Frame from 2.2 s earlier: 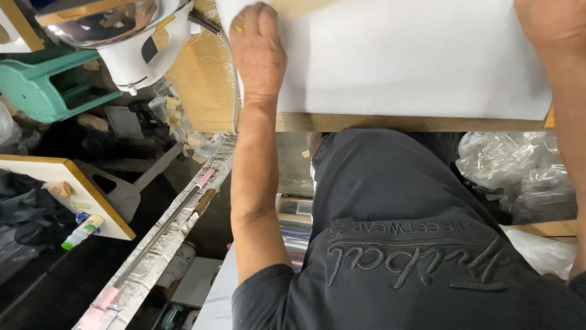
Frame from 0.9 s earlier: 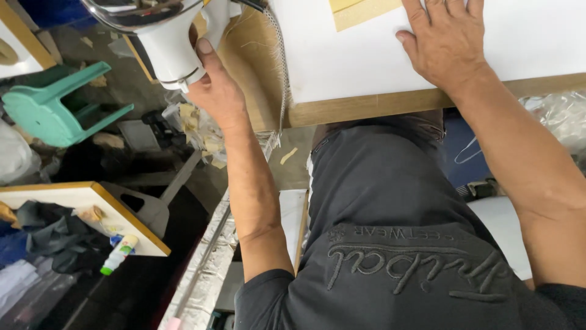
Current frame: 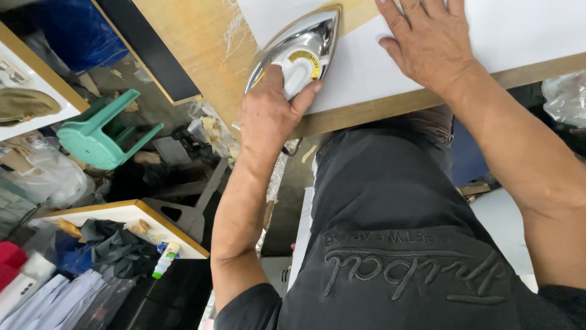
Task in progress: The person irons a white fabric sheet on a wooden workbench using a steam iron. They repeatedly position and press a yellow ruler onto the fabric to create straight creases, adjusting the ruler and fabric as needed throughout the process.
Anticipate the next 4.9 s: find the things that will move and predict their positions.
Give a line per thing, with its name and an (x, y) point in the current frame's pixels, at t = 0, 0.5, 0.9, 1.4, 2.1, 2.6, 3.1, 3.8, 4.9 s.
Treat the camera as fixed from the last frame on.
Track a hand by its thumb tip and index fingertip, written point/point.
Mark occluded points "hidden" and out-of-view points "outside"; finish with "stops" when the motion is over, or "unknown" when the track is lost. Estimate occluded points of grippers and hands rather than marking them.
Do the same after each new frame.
chrome and white iron: (288, 66) (297, 54) (307, 48) (327, 34) outside outside outside outside outside
left hand: (319, 88)/(281, 87) (329, 79)/(287, 80) (334, 77)/(290, 74) (352, 69)/(304, 66) (390, 48)/(338, 43) (428, 28)/(371, 23) (481, 2)/(415, 0) outside outside
right hand: (380, 38)/outside (383, 36)/outside (392, 27)/outside (402, 20)/outside outside outside outside outside outside

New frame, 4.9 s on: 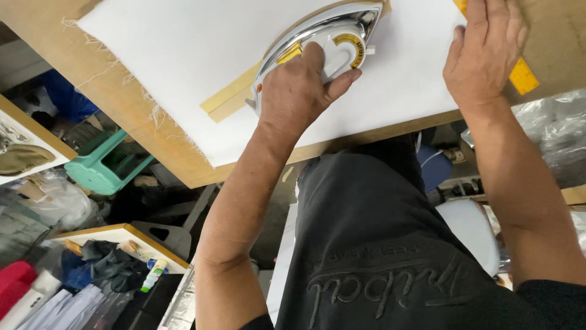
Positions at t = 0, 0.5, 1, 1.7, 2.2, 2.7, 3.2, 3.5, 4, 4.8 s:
chrome and white iron: (313, 55) (316, 56) (341, 51) (320, 59) (314, 68) (257, 115) (246, 124) (245, 126) (244, 129) (234, 130)
yellow ruler: (490, 41) (463, 41) (465, 23) outside outside (350, 21) (364, 16) (353, 32) (355, 42) (307, 59)
left hand: (356, 75)/(310, 73) (372, 68)/(332, 55) (397, 55)/(356, 27) (379, 56)/(332, 55) (370, 67)/(327, 70) (285, 124)/(263, 128) (264, 131)/(242, 142) (265, 130)/(241, 142) (263, 132)/(239, 138) (257, 135)/(240, 136)

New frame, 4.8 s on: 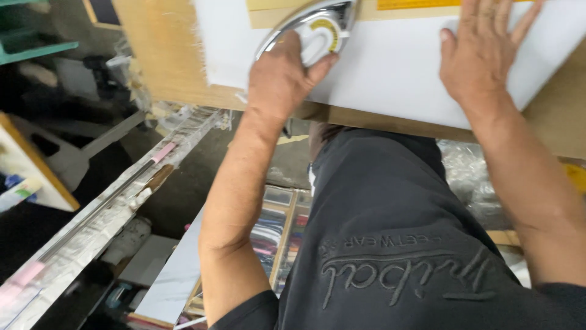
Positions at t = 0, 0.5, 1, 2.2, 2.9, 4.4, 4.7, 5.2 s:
chrome and white iron: (304, 41) (277, 42) (272, 41) (225, 25) (197, 41) outside outside (109, 6)
yellow ruler: (449, 2) (456, 2) (431, 9) (406, 9) (357, 16) (339, 17) (341, 16) (318, 15)
left hand: (336, 60)/(299, 54) (314, 56)/(275, 56) (309, 57)/(270, 57) (268, 56)/(227, 41) (237, 66)/(204, 57) outside outside (142, 38)/(125, 23)
right hand: (442, 31)/outside (437, 29)/outside (411, 32)/outside (396, 17)/outside (347, 27)/outside (310, 38)/outside (307, 37)/outside (302, 41)/(315, 5)

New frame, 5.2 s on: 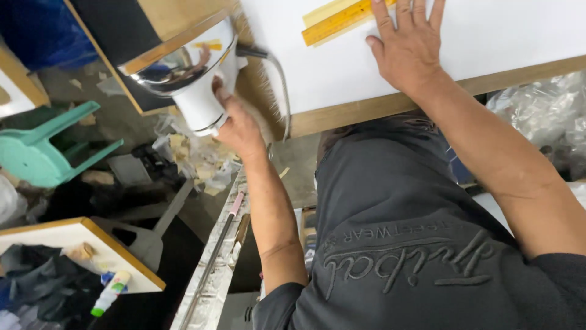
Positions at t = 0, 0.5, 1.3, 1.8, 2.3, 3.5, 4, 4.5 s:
narrow folded yellow fabric strip: (348, 7) (348, 7) (348, 7) outside outside hidden hidden hidden
yellow ruler: (366, 9) (368, 12) (439, 39) stops
left hand: (224, 90)/(207, 83) (242, 110)/(203, 103) (342, 91)/(330, 79) (407, 44)/(389, 35) outside outside (465, 4)/outside outside
right hand: (366, 36)/outside (365, 44)/(373, 1) outside outside outside outside unknown

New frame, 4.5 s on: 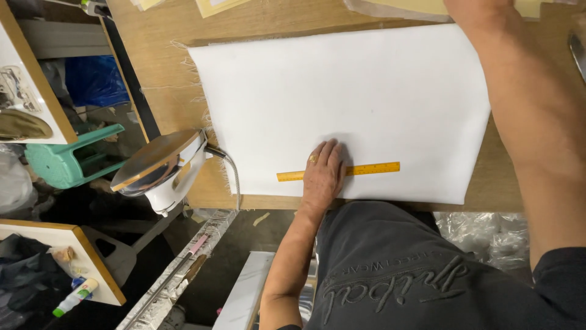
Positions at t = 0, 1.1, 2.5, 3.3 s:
wide yellow fabric piece: (435, 6) (342, 123) (348, 129) (352, 129)
left hand: (347, 160)/(341, 143) (272, 144)/(275, 141) (259, 170)/(256, 159) (285, 177)/(283, 168)
right hand: (426, 6)/outside (392, 141)/(385, 131) (440, 143)/(454, 136) (375, 170)/(378, 165)

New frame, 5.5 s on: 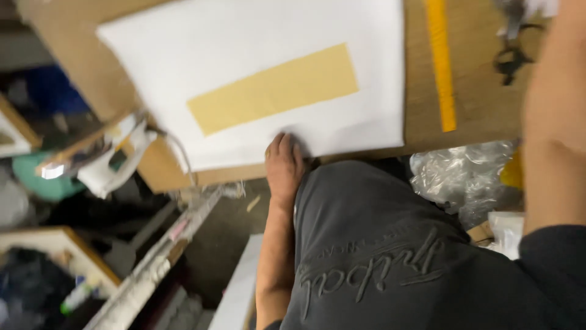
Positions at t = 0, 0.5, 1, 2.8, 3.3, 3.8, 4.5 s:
white interfacing strip: hidden hidden (394, 94) (249, 84) (252, 83) (256, 86) (223, 101)
left hand: (295, 147)/(288, 136) (294, 145)/(287, 135) (303, 150)/(313, 134) (188, 105)/(197, 111) (188, 104)/(193, 111) (194, 104)/(194, 112) (187, 122)/(187, 123)

